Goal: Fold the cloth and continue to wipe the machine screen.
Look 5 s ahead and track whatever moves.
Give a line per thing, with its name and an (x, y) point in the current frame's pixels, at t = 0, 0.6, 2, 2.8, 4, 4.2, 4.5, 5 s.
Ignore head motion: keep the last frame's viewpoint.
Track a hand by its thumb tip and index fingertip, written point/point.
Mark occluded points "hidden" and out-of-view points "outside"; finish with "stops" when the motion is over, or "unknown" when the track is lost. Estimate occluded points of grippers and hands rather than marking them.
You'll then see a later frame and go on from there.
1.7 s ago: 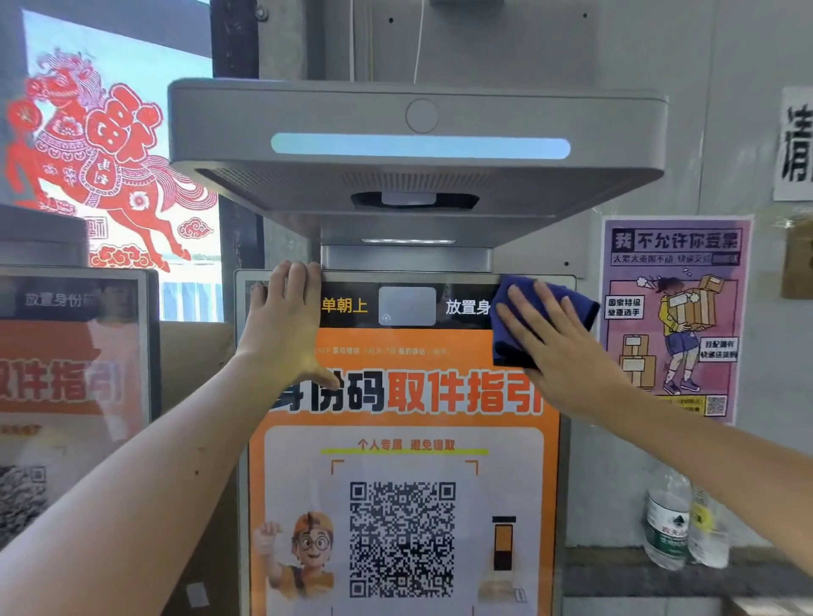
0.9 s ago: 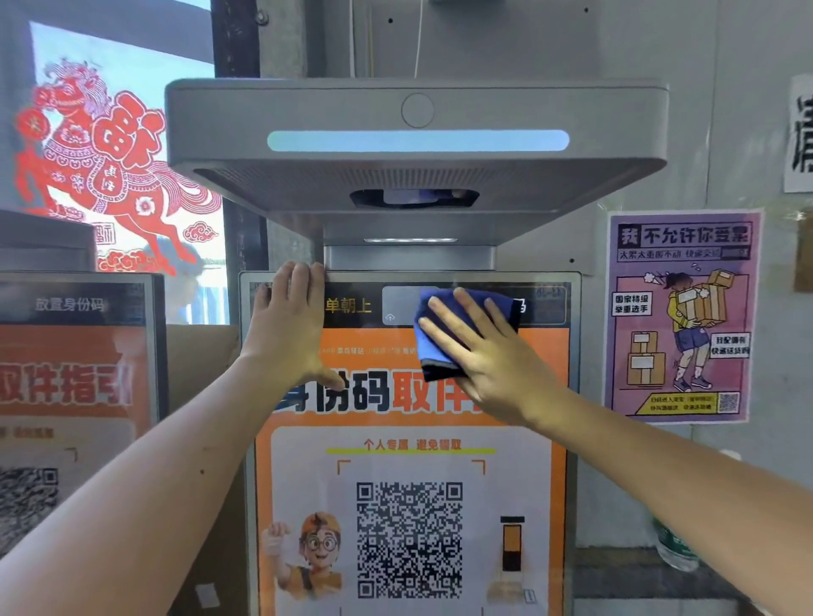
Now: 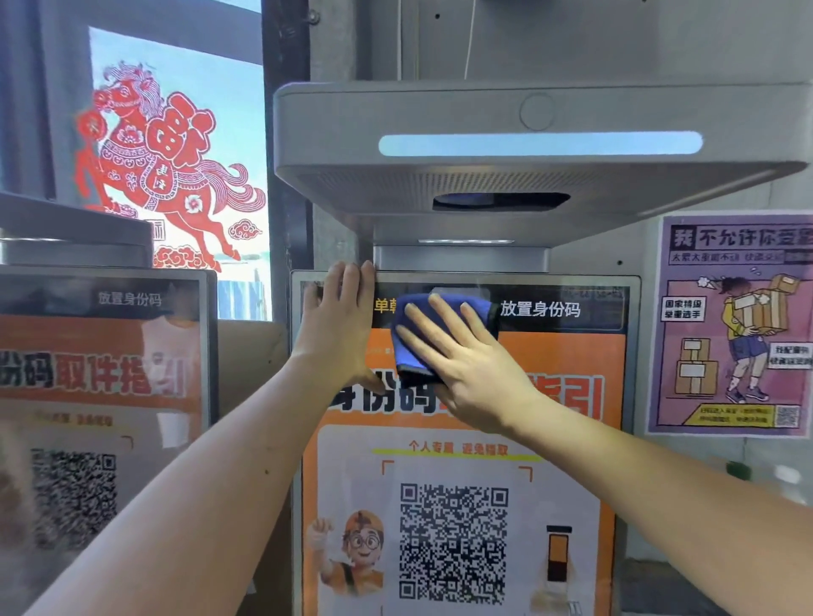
folded blue cloth with black trim: (442, 335) (389, 374) (398, 356) (437, 418) (535, 394) (527, 453) (553, 431) (582, 446)
left hand: (391, 381)/(368, 262) (324, 383)/(318, 257) (321, 395)/(310, 268) (335, 399)/(307, 269) (385, 431)/(377, 312) (383, 433)/(376, 312) (388, 442)/(380, 313) (430, 467)/(422, 339)
right hand: (431, 377)/(406, 324) (398, 402)/(357, 364) (385, 397)/(363, 342) (449, 446)/(402, 409) (525, 435)/(494, 381) (544, 479)/(494, 447) (548, 467)/(515, 418) (582, 487)/(544, 433)

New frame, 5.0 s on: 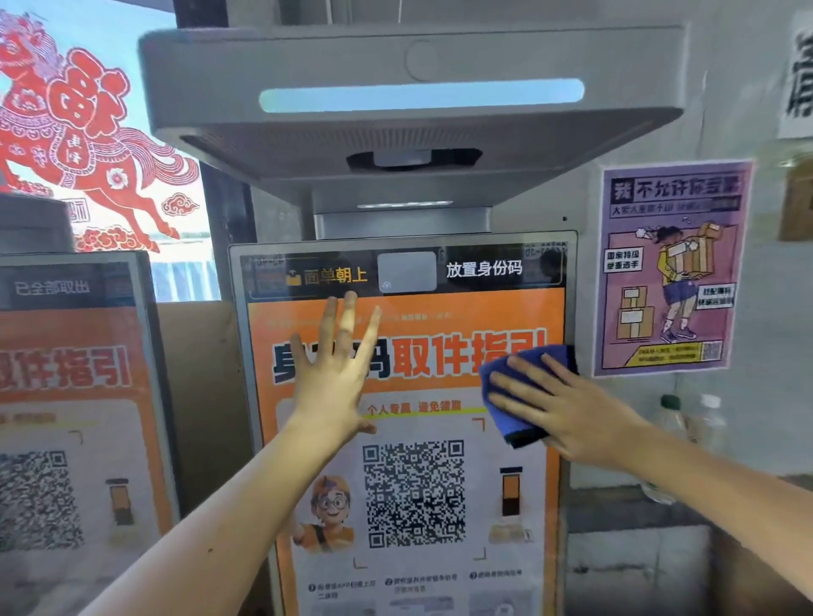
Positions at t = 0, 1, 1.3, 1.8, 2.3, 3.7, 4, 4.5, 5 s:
folded blue cloth with black trim: (528, 394) (514, 438) (495, 393) (452, 404) (408, 418) (305, 407) (292, 399) (302, 434) (294, 471)
left hand: (387, 428)/(370, 306) (427, 445)/(412, 328) (424, 452)/(412, 332) (399, 459)/(385, 348) (349, 470)/(340, 360) (278, 467)/(239, 360) (262, 471)/(230, 363) (257, 484)/(242, 374) (249, 495)/(242, 390)
right hand: (530, 430)/(493, 386) (526, 465)/(484, 437) (490, 423)/(461, 382) (451, 438)/(416, 396) (419, 448)/(375, 415) (306, 439)/(267, 400) (291, 426)/(256, 388) (300, 466)/(266, 422) (292, 510)/(257, 469)

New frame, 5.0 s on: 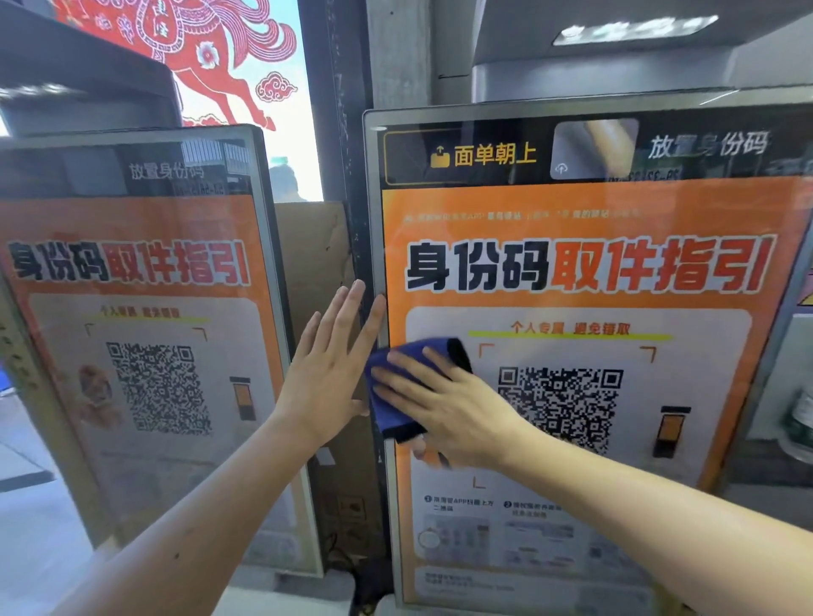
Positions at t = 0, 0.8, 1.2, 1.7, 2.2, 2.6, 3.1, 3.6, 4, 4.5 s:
folded blue cloth with black trim: (418, 386) (476, 371) (514, 362) (563, 358) (602, 362) (626, 360) (665, 366) (692, 381) (725, 380) (735, 392)
left hand: (372, 406)/(371, 295) (419, 412)/(401, 304) (442, 412)/(423, 303) (450, 408)/(460, 303) (520, 416)/(514, 303) (538, 425)/(533, 307) (561, 434)/(561, 316) (591, 440)/(588, 326) (601, 443)/(603, 330) (612, 448)/(615, 337)
right hand: (417, 425)/(381, 381) (483, 397)/(445, 353) (525, 391)/(478, 348) (568, 389)/(525, 339) (605, 398)/(562, 346) (625, 391)/(586, 344) (664, 396)/(623, 347) (687, 417)/(652, 370) (716, 414)/(683, 361) (724, 432)/(698, 372)

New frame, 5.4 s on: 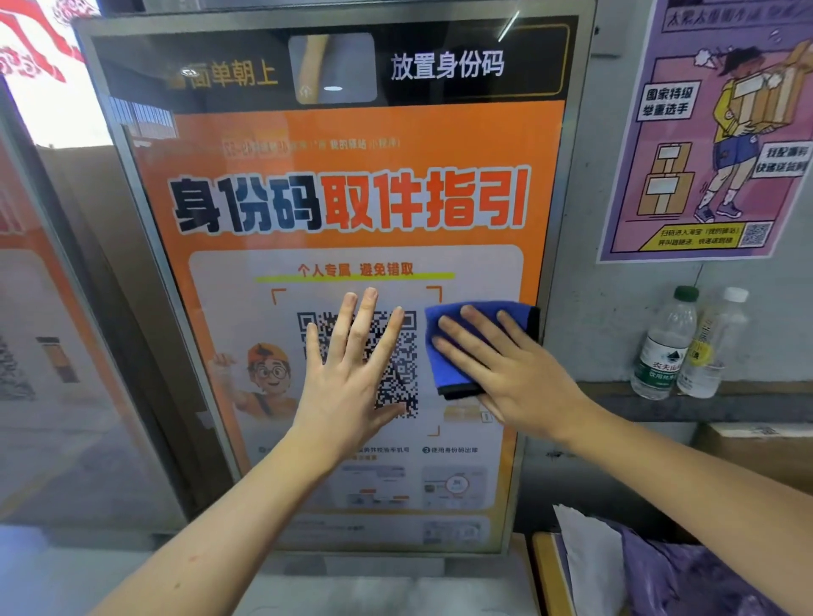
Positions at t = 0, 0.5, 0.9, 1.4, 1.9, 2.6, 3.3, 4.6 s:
folded blue cloth with black trim: (479, 347) (441, 354) (411, 345) (379, 346) (334, 353) (275, 415) (243, 398) (324, 406)
left hand: (406, 411)/(389, 311) (374, 410)/(353, 313) (334, 409)/(320, 318) (292, 408)/(281, 326) (256, 424)/(242, 338) (216, 423)/(194, 340) (195, 430)/(181, 345) (245, 464)/(245, 391)
right hand: (466, 380)/(441, 330) (434, 384)/(402, 341) (415, 370)/(376, 328) (377, 374)/(341, 329) (337, 378)/(300, 335) (292, 437)/(247, 402) (244, 426)/(209, 388) (324, 430)/(292, 387)

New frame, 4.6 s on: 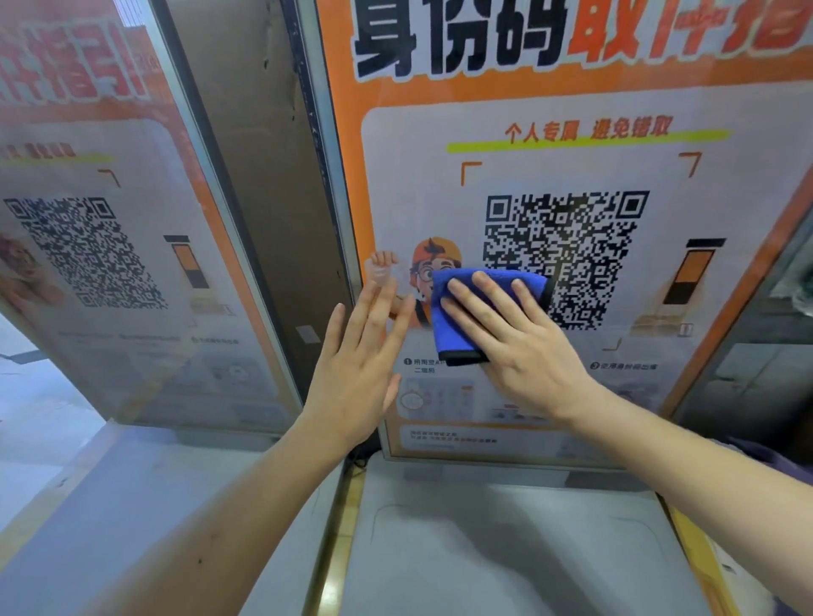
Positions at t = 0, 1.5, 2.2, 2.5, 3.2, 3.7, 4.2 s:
folded blue cloth with black trim: (488, 314) (581, 341) (619, 363) (626, 379) (693, 368) (692, 383) (644, 369)
left hand: (395, 374)/(400, 296) (486, 377)/(512, 309) (504, 380)/(531, 315) (526, 382)/(558, 318) (559, 391)/(592, 330) (576, 424)/(595, 359) (527, 417)/(538, 348)
right hand: (484, 341)/(453, 292) (580, 369)/(545, 328) (632, 378)/(585, 347) (638, 394)/(594, 367) (688, 395)/(654, 350) (689, 407)/(657, 364) (635, 392)/(611, 348)

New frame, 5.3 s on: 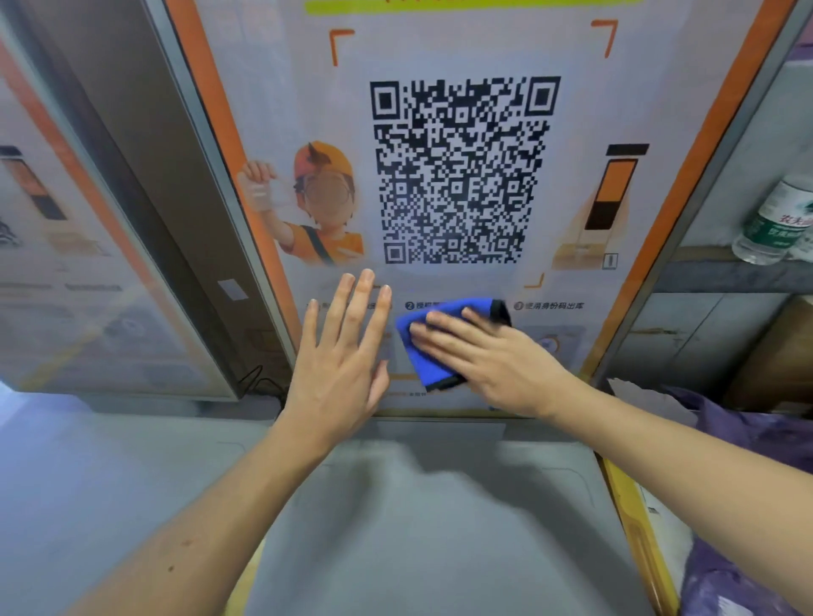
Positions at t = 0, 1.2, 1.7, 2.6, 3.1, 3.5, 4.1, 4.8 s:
folded blue cloth with black trim: (451, 342) (339, 320) (316, 333) (368, 357) (401, 361) (433, 365) (486, 361) (530, 386)
left hand: (379, 361)/(377, 288) (272, 367)/(270, 294) (258, 360)/(261, 293) (285, 387)/(293, 324) (309, 402)/(321, 334) (336, 411)/(350, 339) (365, 424)/(380, 351) (408, 441)/(421, 365)
right hand: (464, 358)/(421, 328) (348, 340)/(303, 299) (319, 353)/(277, 316) (374, 377)/(336, 338) (412, 380)/(373, 340) (443, 383)/(403, 347) (492, 384)/(456, 343) (541, 404)/(504, 369)

